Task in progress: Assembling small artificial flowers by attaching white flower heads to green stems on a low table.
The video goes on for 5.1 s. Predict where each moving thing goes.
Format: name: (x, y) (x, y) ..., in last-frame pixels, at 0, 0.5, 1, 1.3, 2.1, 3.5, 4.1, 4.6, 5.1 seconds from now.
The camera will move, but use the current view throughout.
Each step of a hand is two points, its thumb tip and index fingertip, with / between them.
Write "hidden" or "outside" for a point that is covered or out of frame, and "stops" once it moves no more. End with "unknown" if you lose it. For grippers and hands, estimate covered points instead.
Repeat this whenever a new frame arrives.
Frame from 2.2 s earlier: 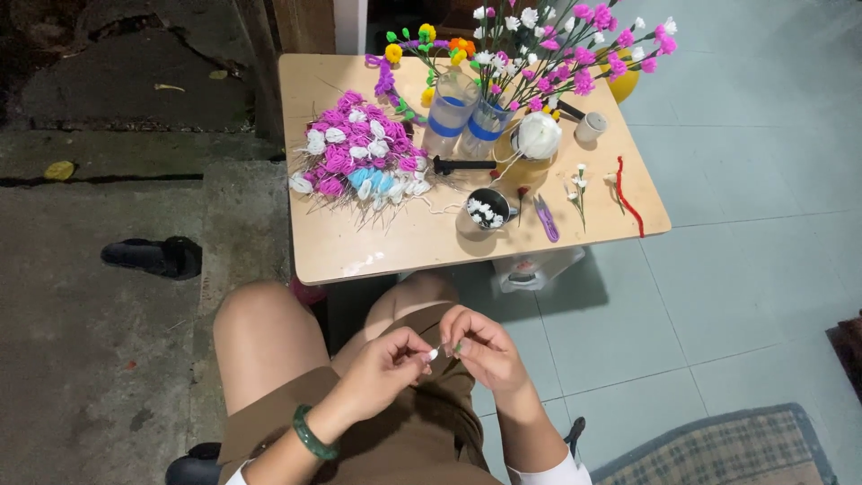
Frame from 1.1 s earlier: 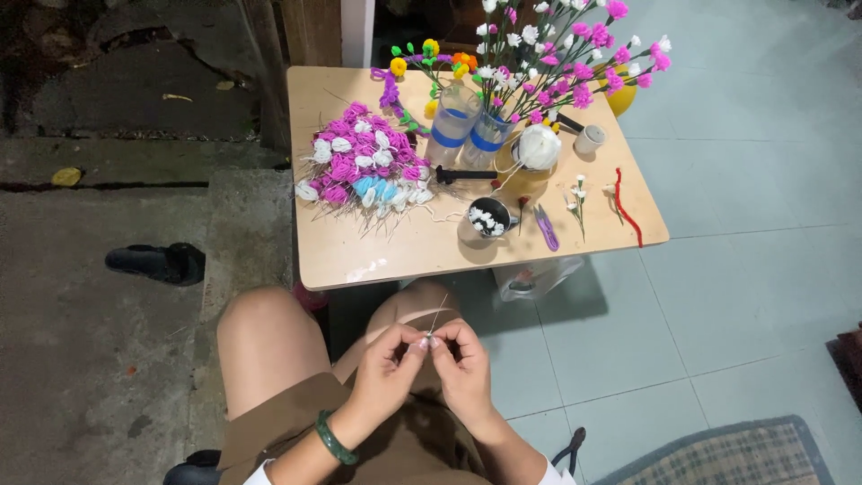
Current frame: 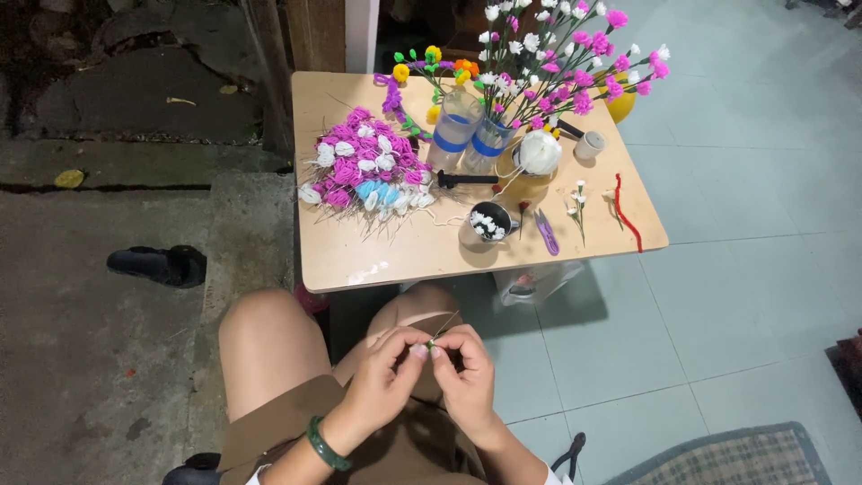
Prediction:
small white flower on a wire stem: (426, 345) (412, 344) (416, 344) (431, 336) (419, 346) (428, 347) (414, 360) (423, 355) (410, 374)
green floral tape strip: (431, 344) (422, 343) (426, 340) (430, 338) (432, 340) hidden (425, 357) (427, 354) (422, 362)
left hand: (420, 354)/(428, 344) (411, 349)/(422, 346) (417, 355)/(421, 338) (418, 357)/(421, 331) (422, 366)/(421, 332) (413, 368)/(416, 357) (419, 387)/(414, 362) (410, 369)/(413, 360) (408, 365)/(416, 387)

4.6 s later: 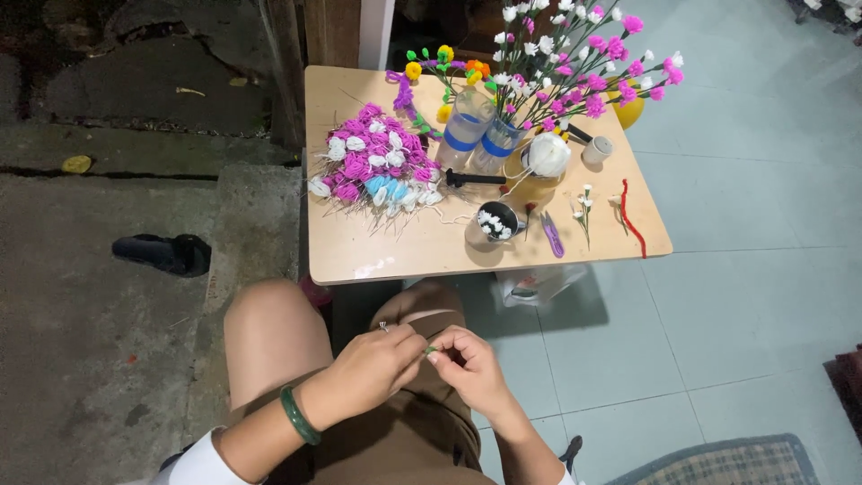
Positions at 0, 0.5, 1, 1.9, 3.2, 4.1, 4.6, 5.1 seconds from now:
small white flower on a wire stem: (428, 349) (415, 368) (423, 358) (425, 357) (432, 357) (434, 351) stops
left hand: (416, 362)/(419, 353) (413, 358)/(420, 380) (414, 365)/(415, 356) (419, 365)/(415, 364) (417, 368)/(429, 349) (400, 360)/(417, 350) (425, 378)/(421, 356) (422, 358)/(423, 349)
right hand: (435, 359)/(432, 356) (433, 359)/(430, 357) (432, 362)/(429, 362) (434, 360)/(433, 360) (447, 360)/(443, 358) (445, 352)/(446, 359) (445, 356)/(444, 357) (451, 351)/(449, 352)

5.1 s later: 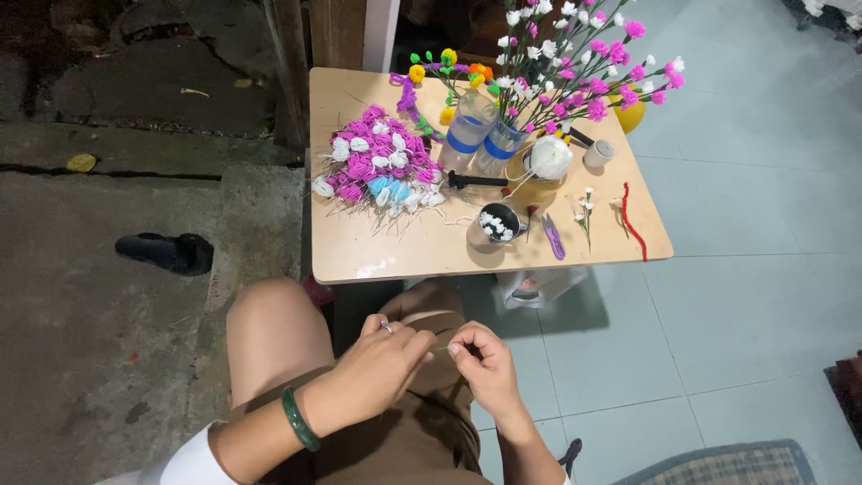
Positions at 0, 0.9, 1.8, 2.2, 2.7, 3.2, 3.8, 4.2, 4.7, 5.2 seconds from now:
small white flower on a wire stem: (439, 350) (435, 351) (443, 351) (423, 381) (432, 341) (428, 351) (433, 347) (431, 340) (429, 337) (401, 309)
green floral tape strip: hidden hidden hidden hidden (457, 331) (450, 351) (472, 350) (452, 345) (437, 338) hidden
left hand: (426, 357)/(426, 348) (403, 359)/(414, 347) (420, 364)/(432, 346) (410, 379)/(408, 384) (436, 339)/(445, 337) (427, 343)/(442, 328) (445, 343)/(448, 348) (438, 348)/(437, 347) (424, 331)/(428, 346) (361, 301)/(391, 278)
right hand: (454, 351)/(452, 352) (451, 358)/(451, 359) (451, 353)/(450, 356) (448, 384)/(446, 382) (475, 350)/(467, 331) (459, 350)/(459, 354) (500, 310)/(469, 300) (461, 336)/(456, 309) (448, 349)/(443, 337) (438, 356)/(436, 353)

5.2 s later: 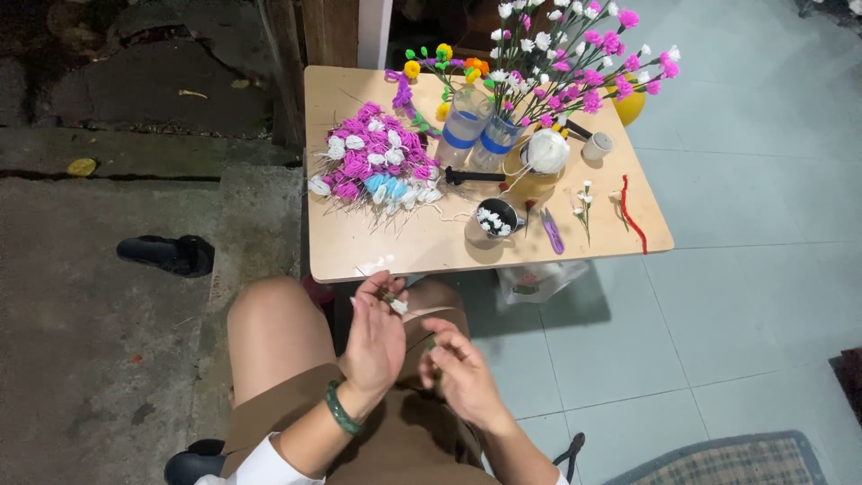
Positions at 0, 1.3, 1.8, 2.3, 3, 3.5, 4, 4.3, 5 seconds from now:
small white flower on a wire stem: (397, 306) (436, 338) (432, 331) (437, 335) (428, 337) (424, 340) (423, 347) (428, 342) (426, 340)
green floral tape strip: hidden (460, 326) (432, 337) (439, 337) (433, 335) (432, 338) (433, 346) (439, 336) (436, 339)
left hand: (356, 298)/(386, 275) (429, 351)/(434, 337) (426, 341)/(432, 331) (433, 349)/(443, 332) (422, 341)/(431, 337) (420, 348)/(429, 340) (418, 352)/(430, 351) (428, 357)/(436, 339) (422, 347)/(428, 350)
right hand: (436, 352)/(434, 350) (465, 333)/(457, 324) (437, 343)/(433, 343) (443, 340)/(438, 341) (436, 345)/(434, 345) (437, 348)/(439, 347) (437, 356)/(430, 336) (444, 346)/(440, 343) (442, 349)/(437, 340)

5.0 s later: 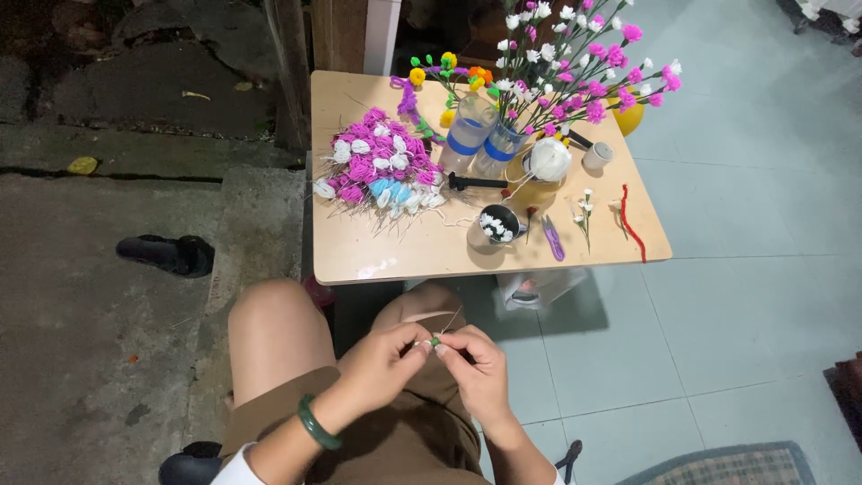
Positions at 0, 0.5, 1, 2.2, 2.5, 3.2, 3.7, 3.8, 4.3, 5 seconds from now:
small white flower on a wire stem: (427, 344) (433, 352) (440, 338) (426, 355) (419, 369) (429, 352) (431, 355) (431, 354) (427, 355) (421, 361)
green floral tape strip: (436, 342) (441, 345) (440, 341) (430, 355) (426, 365) (431, 359) (435, 355) (435, 354) hidden hidden
left hand: (423, 350)/(429, 353) (433, 373)/(436, 341) (429, 361)/(436, 334) (414, 365)/(415, 364) (414, 374)/(416, 379) (420, 359)/(415, 359) (421, 366)/(417, 370) (421, 365)/(421, 372) (420, 361)/(419, 354) (432, 373)/(421, 370)
right hand: (442, 353)/(437, 344) (444, 352)/(443, 350) (444, 347)/(442, 345) (433, 362)/(431, 359) (429, 371)/(429, 362) (434, 363)/(433, 358) (441, 360)/(437, 355) (440, 360)/(436, 353) (434, 355)/(433, 357) (443, 355)/(438, 356)

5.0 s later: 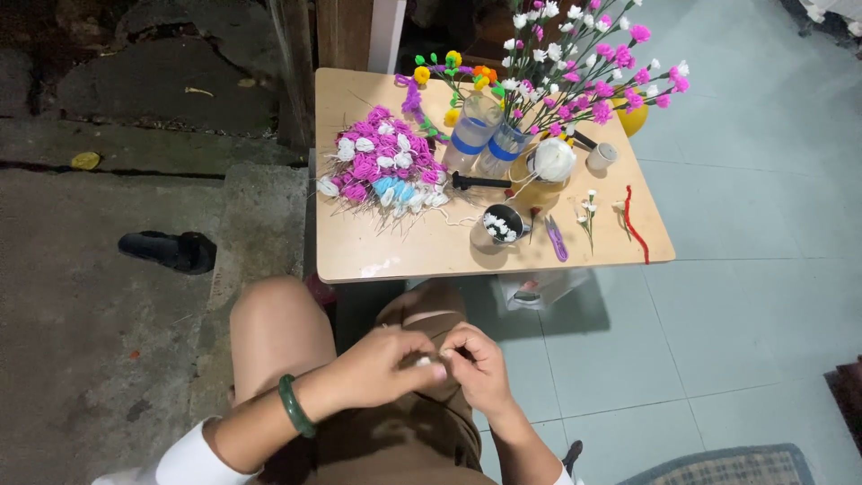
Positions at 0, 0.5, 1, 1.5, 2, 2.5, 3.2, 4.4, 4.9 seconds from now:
green floral tape strip: hidden (438, 361) (436, 362) (441, 365) (517, 366) (534, 375) (528, 378) (522, 373) (519, 375)
left hand: (436, 373)/(425, 370) (426, 369)/(422, 369) (445, 392)/(433, 352) (428, 373)/(425, 375) (426, 374)/(430, 365) (411, 371)/(418, 367) (420, 335)/(407, 331) unknown
right hand: (447, 356)/(442, 357) (445, 365)/(442, 361) (447, 357)/(448, 358) (449, 366)/(449, 362) (447, 366)/(456, 367) (459, 372)/(465, 372) (454, 366)/(464, 371) (462, 360)/(463, 365) (464, 359)/(462, 368)

